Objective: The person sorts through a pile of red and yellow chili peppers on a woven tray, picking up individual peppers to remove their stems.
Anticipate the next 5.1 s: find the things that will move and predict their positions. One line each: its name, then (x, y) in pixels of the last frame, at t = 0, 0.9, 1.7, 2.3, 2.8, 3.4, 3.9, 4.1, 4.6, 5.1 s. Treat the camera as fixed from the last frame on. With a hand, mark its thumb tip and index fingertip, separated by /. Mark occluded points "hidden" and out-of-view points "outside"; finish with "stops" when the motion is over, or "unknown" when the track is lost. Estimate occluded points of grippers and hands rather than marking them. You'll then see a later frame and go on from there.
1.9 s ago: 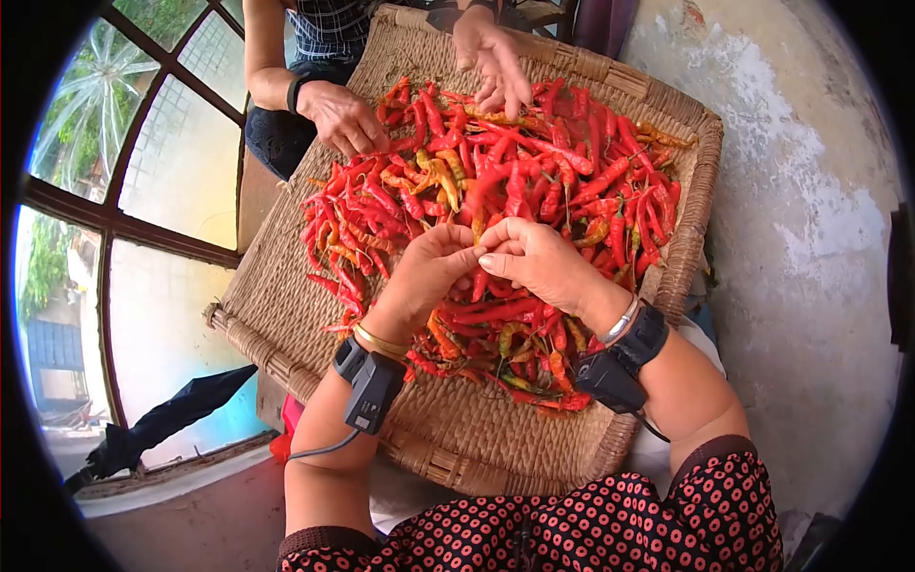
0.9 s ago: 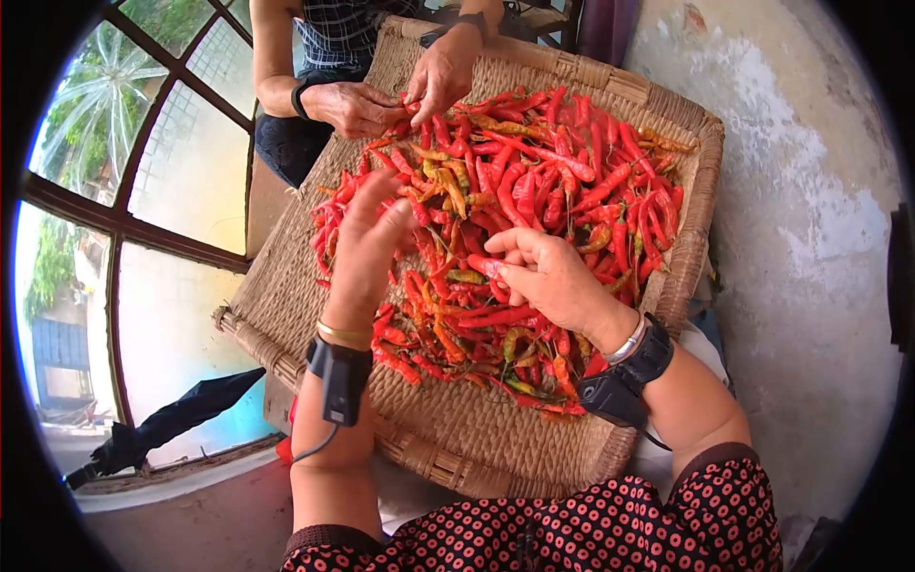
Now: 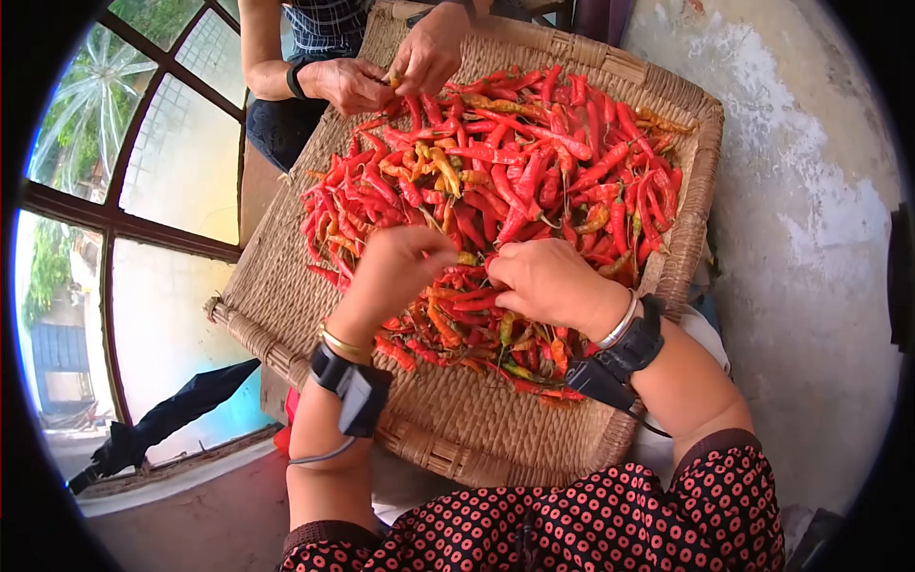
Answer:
large red chili pepper: (512, 225) (493, 211) (506, 205) (371, 118) hidden hidden hidden hidden hidden hidden
red chili pepper: hidden hidden hidden hidden hidden hidden hidden (497, 254) (483, 264) (414, 167)
left hand: (443, 247)/(446, 233) (462, 310)/(458, 294) (473, 252)/(477, 230) (383, 182)/(389, 161) (493, 284)/(500, 243) (382, 173)/(383, 159) (460, 280)/(467, 258) (459, 281)/(459, 269) (401, 196)/(404, 172) (401, 183)/(410, 181)
right hand: (503, 295)/(508, 281) (509, 244)/(511, 238) (508, 220)/(503, 230) (513, 271)/(519, 248) (521, 272)/(516, 257) (506, 271)/(501, 256) (511, 287)/(508, 278) (501, 256)/(498, 253) (499, 257)/(497, 254) (494, 248)/(496, 243)

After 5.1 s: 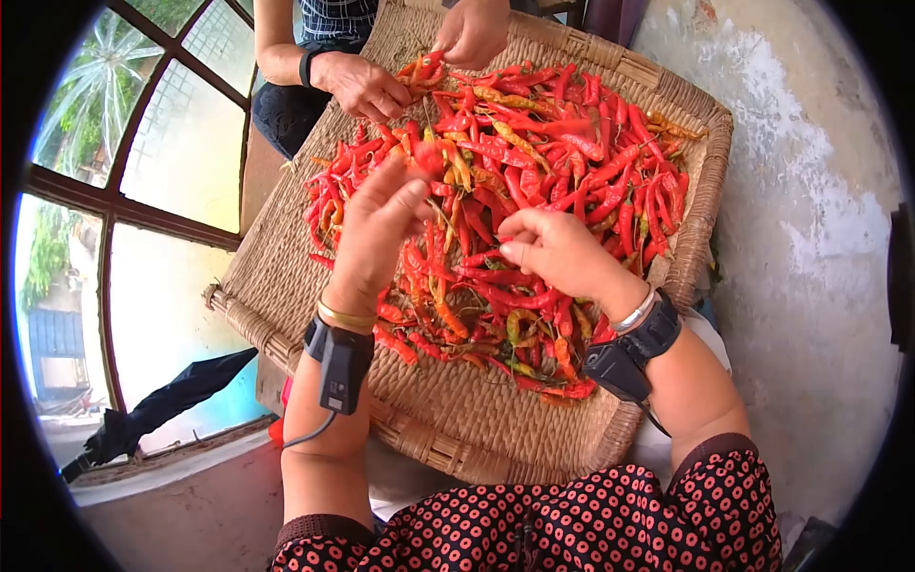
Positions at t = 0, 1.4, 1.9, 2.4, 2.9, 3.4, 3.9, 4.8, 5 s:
red chili pepper: hidden hidden hidden hidden hidden (488, 269) (478, 219) hidden hidden
left hand: (413, 173)/(422, 171) (415, 243)/(420, 240) (404, 240)/(408, 233) (420, 194)/(433, 172) (385, 160)/(392, 157) (474, 283)/(477, 257) (451, 257)/(451, 242) (448, 270)/(443, 261) (381, 162)/(388, 170)
right hand: (504, 243)/(505, 238) (517, 312)/(522, 302) (512, 315)/(520, 303) (506, 304)/(512, 292) (507, 245)/(509, 235) (509, 274)/(502, 256) (535, 201)/(517, 212) (521, 253)/(526, 251) (512, 267)/(514, 261)

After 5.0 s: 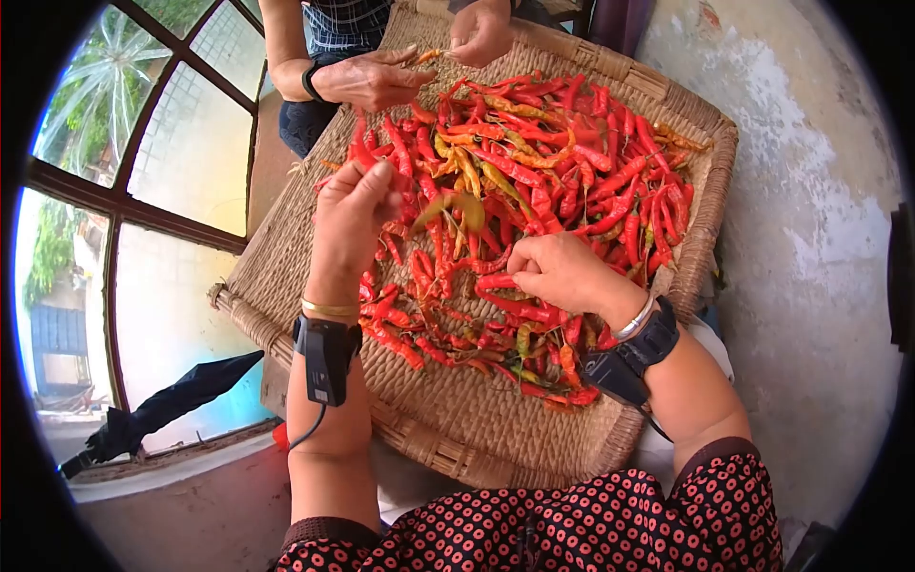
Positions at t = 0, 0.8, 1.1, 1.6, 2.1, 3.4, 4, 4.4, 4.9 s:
red chili pepper: (496, 283) (491, 296) (508, 260) (393, 118) hidden hidden hidden hidden hidden
red chili pepper: hidden hidden hidden hidden hidden hidden hidden (547, 274) (429, 149)
left hand: (392, 171)/(399, 179) (385, 165)/(384, 135) (494, 278)/(491, 276) (417, 186)/(416, 156) (524, 297)/(533, 245) (373, 266)/(376, 251) (479, 289)/(484, 257) (526, 307)/(530, 270) (430, 205)/(443, 209)
right hand: (519, 275)/(521, 270) (512, 288)/(506, 293) (523, 241)/(514, 246) (543, 209)/(539, 212) (577, 222)/(579, 175) (509, 271)/(501, 255) (549, 268)/(541, 252) (566, 242)/(557, 249) (541, 215)/(539, 193)

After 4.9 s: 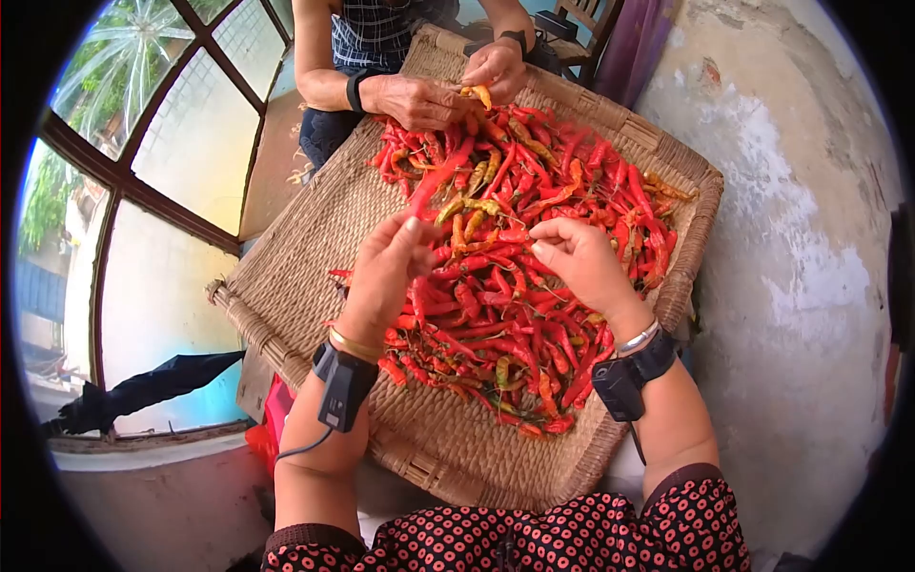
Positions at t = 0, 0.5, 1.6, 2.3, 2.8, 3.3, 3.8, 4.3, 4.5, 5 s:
red chili pepper: (436, 180) (406, 206) (406, 206) (406, 206) hidden hidden hidden hidden hidden hidden
long red chili pepper: hidden hidden (512, 273) (377, 187) hidden hidden hidden hidden hidden hidden
yellow-green chili pepper: hidden hidden (411, 238) (419, 235) (395, 189) (367, 206) stops
small yellow chili pepper: hidden hidden hidden hidden (509, 278) (498, 288) (361, 194) (361, 194) (361, 194) hidden
yellow-orange chili pepper: hidden hidden hidden (429, 258) (429, 258) (429, 258) (429, 258) (422, 234) (381, 183) (350, 201)
left hand: (434, 233)/(444, 238) (465, 290)/(453, 247) (494, 307)/(486, 301) (412, 253)/(398, 238) (378, 217)/(373, 206) (483, 303)/(480, 300) (438, 268)/(427, 255) (408, 262)/(410, 249) (417, 241)/(412, 222) (426, 280)/(425, 272)
right hand: (532, 252)/(532, 232) (516, 270)/(506, 245) (533, 231)/(527, 248) (504, 288)/(508, 263) (506, 279)/(499, 265) (499, 276)/(489, 278) (497, 295)/(500, 280) (504, 309)/(504, 293) (508, 315)/(507, 301) (512, 324)/(514, 308)

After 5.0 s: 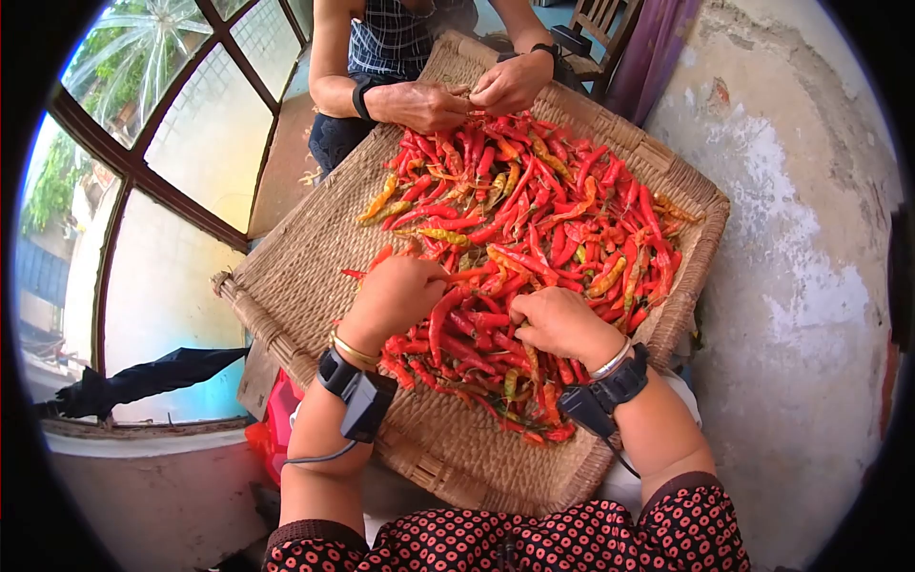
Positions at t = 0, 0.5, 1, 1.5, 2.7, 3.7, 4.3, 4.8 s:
orange chili pepper: hidden hidden hidden hidden (514, 283) (381, 220) stops
red chili pepper: hidden hidden hidden hidden hidden hidden (510, 286) (496, 298)
left hand: (441, 287)/(440, 280) (503, 313)/(501, 281) (430, 226)/(446, 225) (489, 289)/(491, 261) (493, 299)/(495, 292) (471, 281)/(471, 271) (351, 206)/(354, 199) (464, 309)/(474, 292)
right hand: (521, 333)/(524, 318) (521, 323)/(511, 307) (529, 265)/(536, 241) (535, 275)/(545, 268) (519, 278)/(508, 275) (547, 287)/(538, 275) (538, 294)/(528, 285) (525, 285)/(514, 277)

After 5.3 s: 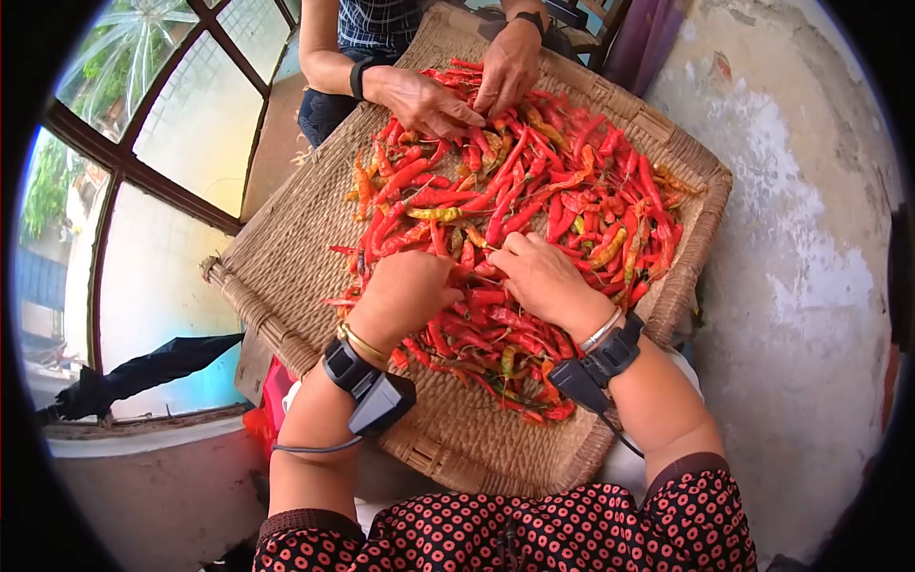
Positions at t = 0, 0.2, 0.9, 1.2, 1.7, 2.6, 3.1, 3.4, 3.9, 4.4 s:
curved orange chili pepper: hidden hidden (498, 282) (489, 247) (394, 176) stops
red chili pepper: hidden hidden hidden hidden hidden (489, 281) (351, 158) (368, 151) stops
red chili pepper: hidden hidden hidden hidden hidden hidden hidden hidden (458, 292) (435, 241)
left hand: (453, 292)/(448, 276) (450, 297)/(449, 275) (409, 220)/(398, 184) (471, 281)/(468, 276) (439, 277)/(419, 268) (472, 283)/(474, 251) (413, 219)/(409, 192) (479, 331)/(479, 303) (463, 308)/(461, 304) (447, 264)/(449, 266)
right hand: (511, 275)/(500, 264) (517, 291)/(514, 282) (523, 288)/(519, 287) (519, 257)/(514, 262) (527, 307)/(520, 291) (500, 287)/(487, 277) (517, 294)/(509, 256) (515, 307)/(498, 296) (526, 269)/(508, 256) (525, 278)/(501, 263)

